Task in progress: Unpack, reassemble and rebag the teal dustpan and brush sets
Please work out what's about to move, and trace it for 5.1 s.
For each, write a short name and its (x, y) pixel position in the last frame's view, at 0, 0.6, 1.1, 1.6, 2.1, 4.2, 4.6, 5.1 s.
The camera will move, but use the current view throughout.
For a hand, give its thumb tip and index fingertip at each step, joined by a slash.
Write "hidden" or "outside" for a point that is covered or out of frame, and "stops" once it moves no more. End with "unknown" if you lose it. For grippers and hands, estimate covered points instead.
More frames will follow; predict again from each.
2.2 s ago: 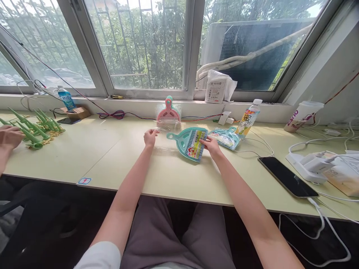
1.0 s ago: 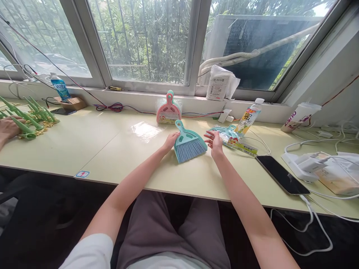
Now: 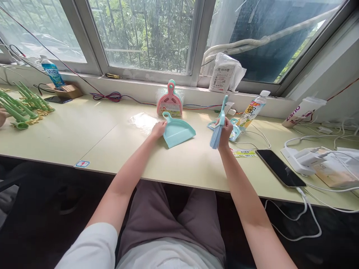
teal dustpan: (178, 132) (177, 136) (184, 140) (198, 143) (197, 144) (183, 126) (183, 124) (185, 124)
teal brush with blue bristles: (219, 129) (204, 146) (201, 142) (194, 146) (195, 147) (179, 124) (179, 122) (181, 122)
colorful paper label card: (243, 153) (243, 153) (243, 153) (243, 153) (243, 153) (190, 125) stops
left hand: (169, 123)/(170, 129) (165, 127)/(165, 130) (175, 131)/(173, 135) (180, 135)/(186, 132) (182, 139)/(186, 142) (180, 123)/(180, 123) (179, 128)/(177, 122) (180, 129)/(180, 122)
right hand: (216, 117)/(209, 123) (200, 139)/(202, 138) (199, 134)/(200, 133) (190, 139)/(193, 139) (189, 139)/(191, 140) (183, 130)/(178, 126) (184, 130)/(179, 127) (191, 129)/(191, 126)

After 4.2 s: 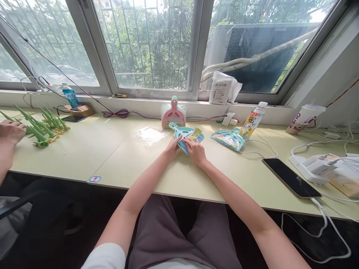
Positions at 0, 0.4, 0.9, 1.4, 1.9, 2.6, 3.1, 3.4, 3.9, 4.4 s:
clear plastic bag: (151, 135) (151, 135) (151, 135) (151, 135) (151, 135) (140, 131) (147, 140) (161, 138) (160, 140) (172, 130)
left hand: (184, 135)/(184, 135) (183, 140)/(181, 134) (185, 140)/(184, 134) (184, 141)/(185, 135) (174, 132)/(176, 132) (154, 138)/(151, 134) (163, 141)/(158, 136) (169, 147)/(175, 139) (162, 143)/(167, 140) (165, 139)/(173, 132)
right hand: (187, 142)/(183, 138) (189, 142)/(184, 139) (195, 140)/(195, 137) (194, 143)/(194, 140) (196, 142)/(198, 139) (197, 143)/(198, 141) (197, 144)/(197, 142) (196, 144)/(197, 141) (194, 145)/(194, 142) (193, 144)/(193, 141)

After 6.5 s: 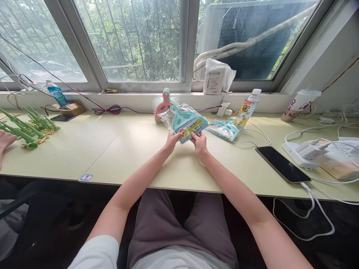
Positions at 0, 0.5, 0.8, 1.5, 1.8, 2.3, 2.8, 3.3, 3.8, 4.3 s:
teal dustpan: (188, 123) (191, 120) (189, 120) (192, 121) (192, 121) (190, 123) (187, 124) (178, 128) (184, 129) (184, 130)
teal brush with blue bristles: (185, 121) (189, 119) (187, 119) (190, 119) (190, 119) (188, 121) (184, 122) (177, 126) (182, 128) (183, 129)
colorful paper label card: (191, 129) (194, 127) (192, 128) (195, 128) (195, 128) (193, 129) (190, 130) (180, 132) (186, 135) (185, 136)
clear plastic bag: (177, 118) (184, 116) (181, 116) (188, 119) (188, 120) (188, 123) (186, 125) (178, 130) (184, 131) (184, 132)
left hand: (185, 132)/(179, 123) (189, 133)/(182, 122) (185, 129)/(182, 122) (183, 129)/(183, 125) (182, 129)/(182, 123) (182, 128)/(182, 124) (180, 132)/(179, 128) (168, 130)/(171, 128) (177, 137)/(179, 133) (177, 133)/(180, 132)
right hand: (191, 132)/(193, 130) (194, 130)/(197, 129) (192, 130)/(195, 129) (194, 130)/(197, 128) (195, 130)/(199, 127) (193, 132)/(198, 129) (192, 132)/(194, 129) (194, 134)/(191, 129) (197, 129)/(197, 130) (194, 134)/(194, 131)

